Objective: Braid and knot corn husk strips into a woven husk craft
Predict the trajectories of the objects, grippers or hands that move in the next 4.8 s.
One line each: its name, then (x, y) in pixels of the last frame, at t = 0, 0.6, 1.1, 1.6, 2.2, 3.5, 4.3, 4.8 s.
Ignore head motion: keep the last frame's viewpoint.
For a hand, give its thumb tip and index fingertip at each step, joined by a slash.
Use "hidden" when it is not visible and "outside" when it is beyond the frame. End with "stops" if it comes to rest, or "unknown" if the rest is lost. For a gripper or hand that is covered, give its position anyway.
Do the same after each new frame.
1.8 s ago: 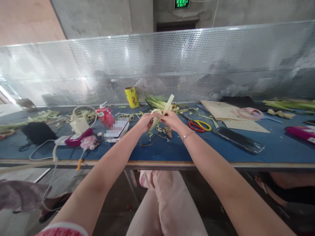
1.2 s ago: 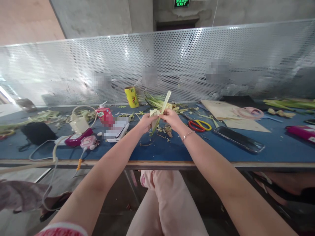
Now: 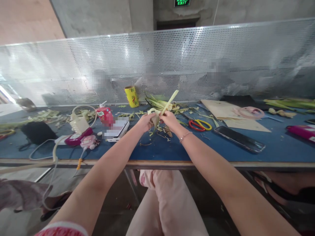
pale green woven corn husk piece: (155, 115) (157, 115) (157, 115) (158, 114) (157, 114) (161, 117) (163, 117) (161, 115)
left hand: (157, 113)/(157, 114) (158, 115)/(157, 114) (157, 113)/(155, 113) (160, 115)/(159, 114) (156, 115)/(154, 114) (160, 121)/(162, 117) (161, 122)/(160, 122) (161, 122)/(162, 123)
right hand: (158, 117)/(158, 116) (156, 114)/(159, 115) (157, 112)/(159, 113) (156, 114)/(158, 115) (157, 114)/(157, 114) (163, 115)/(163, 113) (174, 103)/(173, 111) (156, 120)/(161, 120)

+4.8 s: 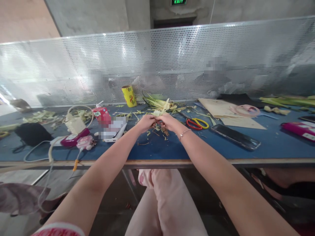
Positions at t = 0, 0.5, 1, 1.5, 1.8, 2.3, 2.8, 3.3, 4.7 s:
left hand: (159, 121)/(160, 122) (158, 116)/(159, 118) (158, 118)/(156, 117) (152, 115)/(149, 115) (153, 117)/(151, 115) (155, 119)/(157, 118) (152, 113)/(151, 113) (150, 114)/(150, 113) (153, 113)/(153, 113)
right hand: (153, 120)/(158, 119) (155, 115)/(157, 115) (155, 115)/(158, 116) (156, 137)/(158, 136) (157, 131)/(156, 132) (158, 115)/(155, 117) (155, 117)/(156, 122) (155, 116)/(153, 117) (157, 117)/(157, 123)

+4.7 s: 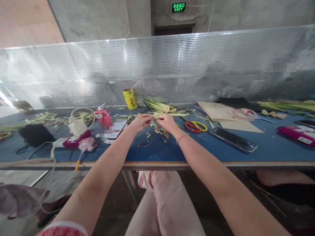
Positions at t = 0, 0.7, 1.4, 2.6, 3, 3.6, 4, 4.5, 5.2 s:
right hand: (156, 120)/(157, 126) (156, 117)/(155, 117) (155, 118)/(153, 118) (157, 118)/(156, 118) (156, 117)/(155, 118) (156, 118)/(155, 117) (155, 118)/(154, 117) (156, 117)/(155, 120) (160, 115)/(157, 117)

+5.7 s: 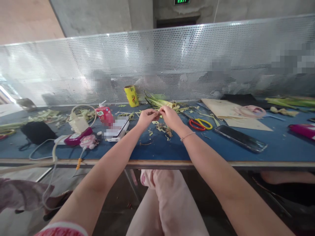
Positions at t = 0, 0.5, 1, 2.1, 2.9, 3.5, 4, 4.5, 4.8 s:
left hand: (161, 112)/(159, 114) (155, 111)/(154, 114) (159, 115)/(156, 117) (154, 117)/(153, 118) (154, 115)/(153, 116) (157, 111)/(154, 113) (150, 114)/(150, 114) (154, 114)/(153, 114) (158, 115)/(157, 117)
right hand: (161, 112)/(159, 113) (156, 118)/(159, 121) (160, 119)/(158, 121) (157, 125)/(160, 127) (159, 119)/(159, 124) (153, 118)/(155, 121) (153, 121)/(152, 126) (159, 115)/(158, 119) (160, 113)/(158, 114)

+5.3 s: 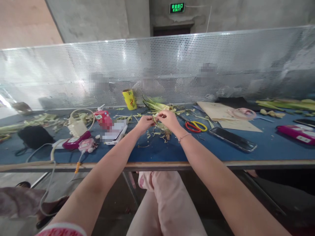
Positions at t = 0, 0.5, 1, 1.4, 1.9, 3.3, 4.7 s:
left hand: (159, 119)/(157, 122) (157, 119)/(156, 119) (157, 120)/(154, 119) (158, 120)/(154, 120) (157, 120)/(154, 119) (158, 120)/(156, 119) (157, 118)/(153, 116)

